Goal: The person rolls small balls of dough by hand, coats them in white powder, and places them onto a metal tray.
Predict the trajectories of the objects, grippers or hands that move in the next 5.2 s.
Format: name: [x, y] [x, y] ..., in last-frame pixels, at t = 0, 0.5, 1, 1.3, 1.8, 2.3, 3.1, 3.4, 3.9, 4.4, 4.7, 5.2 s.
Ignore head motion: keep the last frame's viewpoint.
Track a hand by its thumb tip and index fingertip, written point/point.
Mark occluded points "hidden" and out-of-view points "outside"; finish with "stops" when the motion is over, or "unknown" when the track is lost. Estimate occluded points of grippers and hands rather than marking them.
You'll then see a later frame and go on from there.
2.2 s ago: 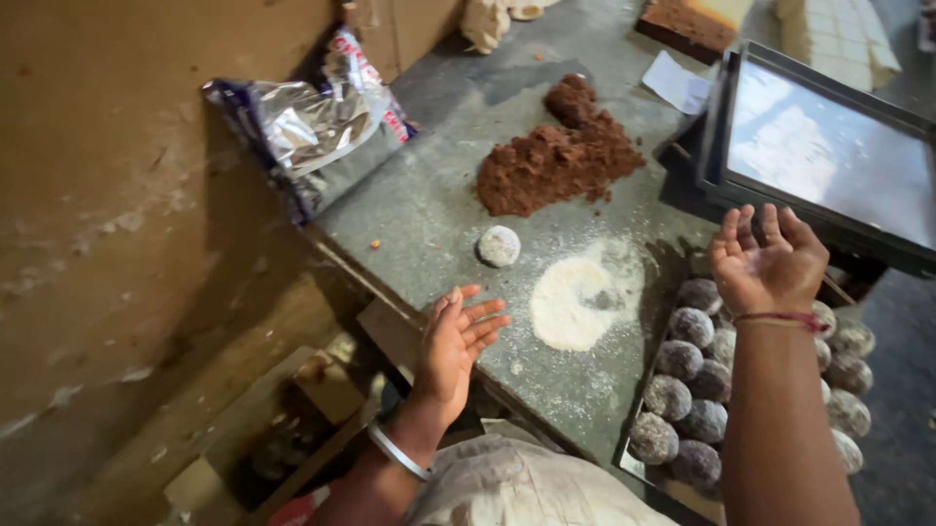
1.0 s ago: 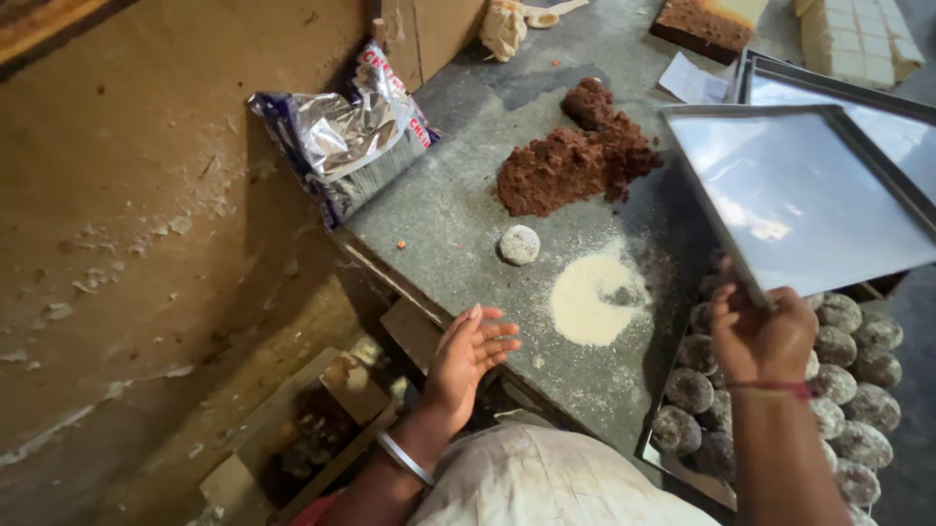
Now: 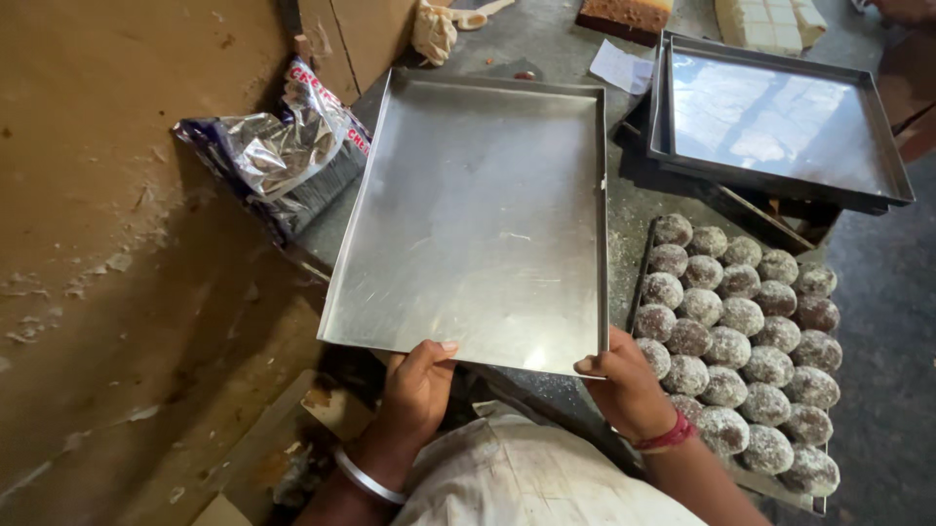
empty rectangular steel tray: [480, 219] [464, 228] [468, 249] [466, 254] [477, 250] [491, 243] [496, 242] [472, 239] [469, 235] [477, 230] [476, 225] [467, 230]
left hand: [443, 346]/[448, 323] [434, 354]/[437, 350] [420, 351]/[427, 358] [422, 349]/[431, 355] [434, 338]/[442, 331] [447, 341]/[457, 314] [440, 342]/[448, 337] [435, 355]/[443, 350] [428, 338]/[434, 314] [434, 331]/[438, 333] [425, 337]/[430, 334] [418, 343]/[428, 337]
right hand: [581, 355]/[562, 337] [570, 313]/[555, 294] [635, 262]/[629, 233] [799, 145]/[873, 87] [692, 231]/[627, 220] [839, 234]/[806, 242] [630, 277]/[617, 245] [531, 319]/[519, 308] [777, 236]/[782, 286] [645, 283]/[645, 285] [579, 298]/[591, 325] [574, 302]/[582, 330]

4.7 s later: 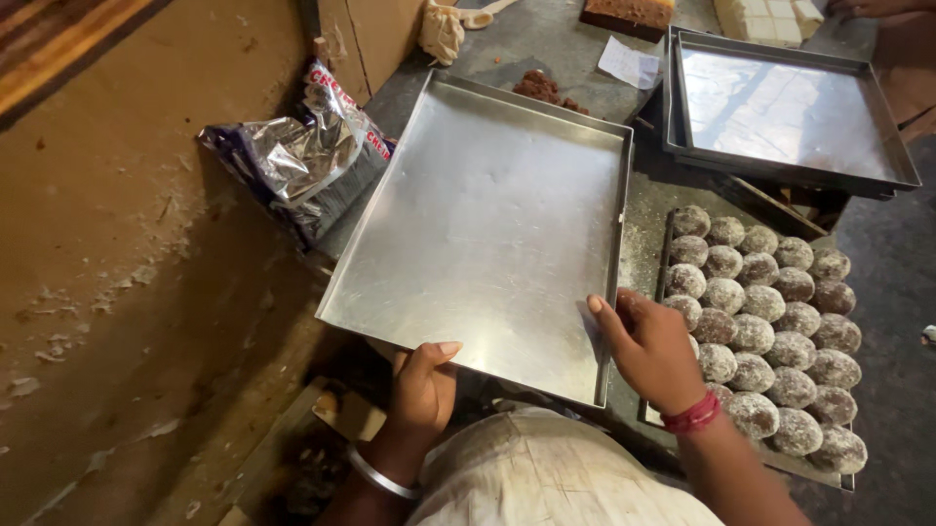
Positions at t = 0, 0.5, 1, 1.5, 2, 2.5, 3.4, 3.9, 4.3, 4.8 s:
empty rectangular steel tray: [490, 234] [483, 238] [487, 249] [476, 268] [419, 360] [373, 442] outside outside outside outside
left hand: [442, 349]/[447, 345] [435, 355]/[444, 348] [447, 363]/[451, 329] [449, 416]/[442, 380] [448, 524]/[428, 477] outside outside outside outside outside
right hand: [595, 301]/[606, 328] [590, 306]/[599, 333] [603, 298]/[609, 288] [585, 298]/[572, 290] [524, 339]/[511, 335] [466, 390]/[470, 399] outside outside outside outside

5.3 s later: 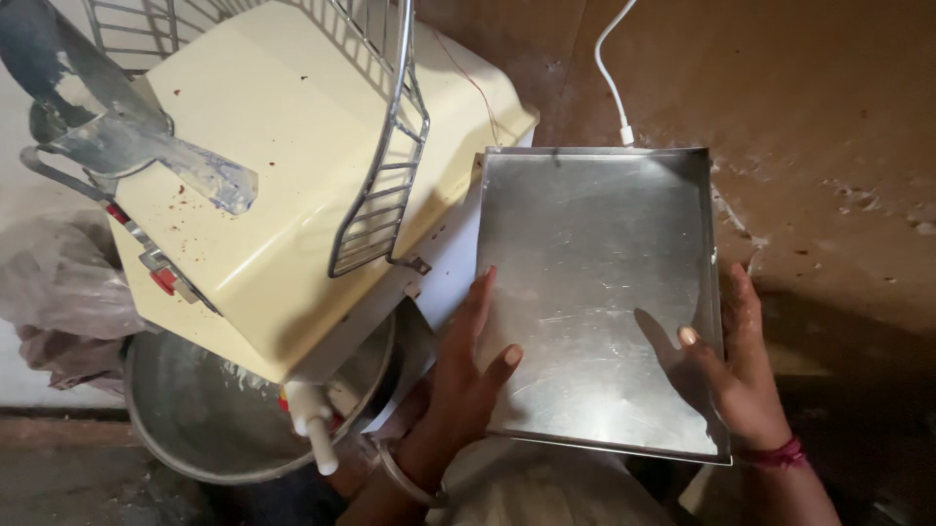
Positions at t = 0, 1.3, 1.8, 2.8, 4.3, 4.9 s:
empty rectangular steel tray: [600, 298] [545, 303] [531, 310] [653, 431] outside outside
left hand: [518, 347]/[489, 275] [463, 334]/[419, 267] [454, 342]/[404, 272] [577, 454]/[565, 357] outside outside
right hand: [687, 336]/[734, 266] [622, 324]/[646, 267] [612, 318]/[640, 272] [771, 520]/[791, 474] outside outside

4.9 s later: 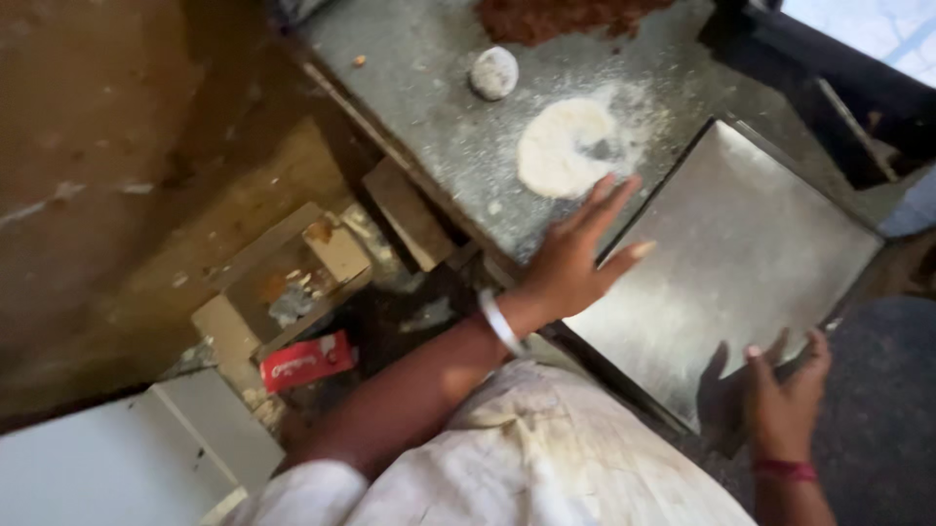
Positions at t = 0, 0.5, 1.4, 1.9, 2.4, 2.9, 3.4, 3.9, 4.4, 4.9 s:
empty rectangular steel tray: [720, 278] [792, 270] stops
powder-coated dough ball: [494, 73] [494, 73] [823, 256] [801, 156] [814, 139] stops
mass of brown dough: [563, 18] [563, 18] [563, 18] [563, 18] [563, 18] [563, 18] outside outside outside outside
left hand: [647, 255]/[635, 179] [541, 201]/[522, 136] [580, 195]/[588, 148] [552, 198]/[549, 155] [546, 166]/[548, 130] [553, 115]/[561, 76] [556, 92]/[563, 69] [506, 124]/[506, 120] [517, 99]/[520, 95] [478, 83]/[502, 93]
right hand: [757, 349]/[817, 328] [572, 167]/[586, 108] [811, 260]/[855, 235] [786, 167]/[842, 124] [762, 193]/[798, 164] [705, 151]/[726, 126] outside outside outside outside

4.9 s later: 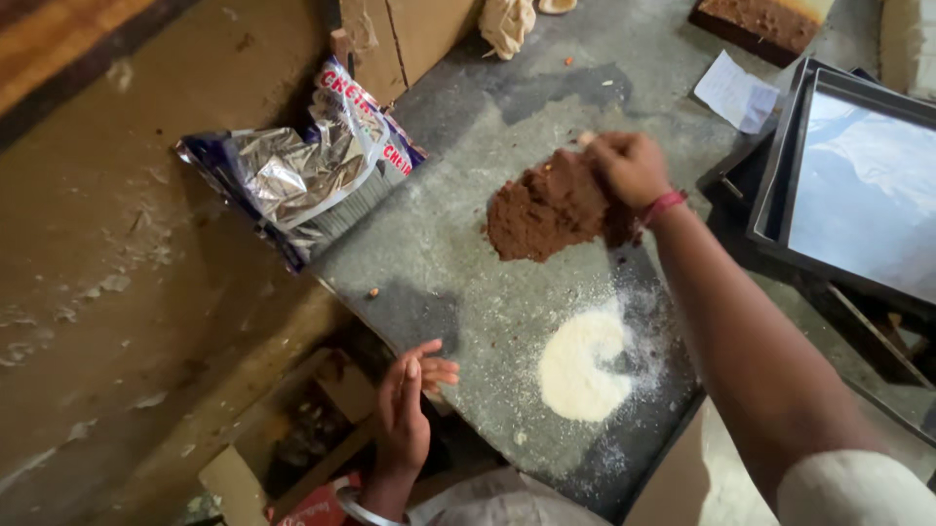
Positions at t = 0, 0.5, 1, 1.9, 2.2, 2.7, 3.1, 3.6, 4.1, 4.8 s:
mass of brown dough: [559, 205] [564, 195] [579, 201] [513, 212] [488, 233] [488, 250] [483, 228] [480, 274] [492, 250] [483, 259]
left hand: [414, 367]/[442, 360] [542, 222]/[541, 211] [582, 177]/[548, 151] [455, 182]/[450, 158] [508, 173]/[508, 164] [482, 182]/[485, 172] [464, 234]/[424, 217] [415, 258]/[429, 220] [431, 235]/[449, 231] [411, 221]/[401, 208]
right hand: [587, 142]/[587, 154] [559, 164]/[569, 159] [627, 149]/[645, 140] [493, 179]/[513, 145] [469, 235]/[481, 191] [452, 243]/[457, 204] [465, 156]/[471, 143] [435, 304]/[449, 239] [453, 264]/[463, 229] [577, 190]/[593, 167]

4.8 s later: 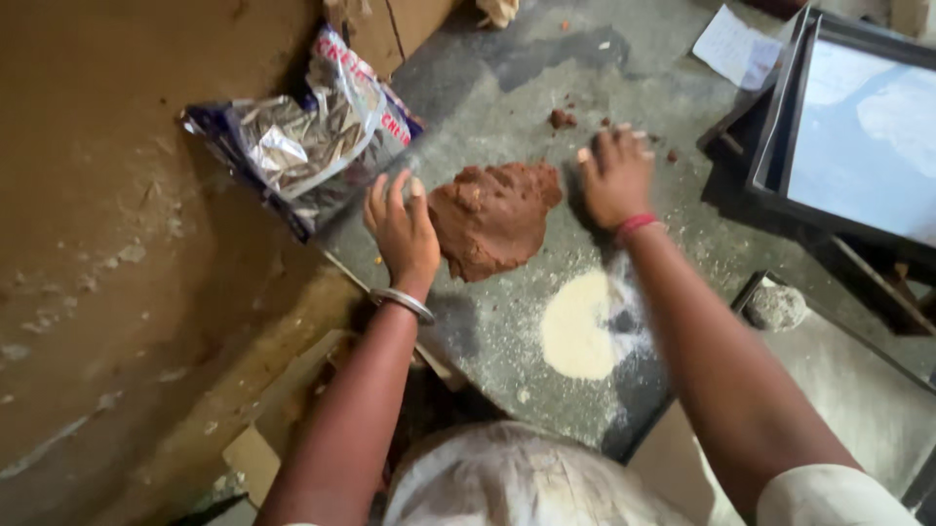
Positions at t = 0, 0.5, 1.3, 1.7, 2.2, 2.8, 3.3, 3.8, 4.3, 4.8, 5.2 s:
mass of brown dough: [491, 219] [517, 224] [560, 184] [558, 177] [576, 174] [568, 194] [575, 179] [571, 156] [573, 185] [570, 193] [669, 71]
left hand: [419, 185]/[409, 174] [472, 174]/[479, 184] [526, 153]/[534, 137] [528, 130]/[539, 117] [546, 135]/[551, 118] [542, 134]/[534, 122] [566, 127]/[561, 133] [471, 98]/[510, 97] [520, 139]/[519, 132] [558, 148]/[551, 136] [697, 18]/outside
right hand: [584, 151]/[600, 127] [570, 157]/[540, 169] [556, 151]/[574, 123] [531, 171]/[549, 130] [530, 159]/[542, 127] [613, 148]/[617, 131] [624, 148]/[616, 137] [533, 152]/[551, 132] [595, 112]/[597, 99] [575, 183]/[613, 130] [695, 69]/[701, 33]

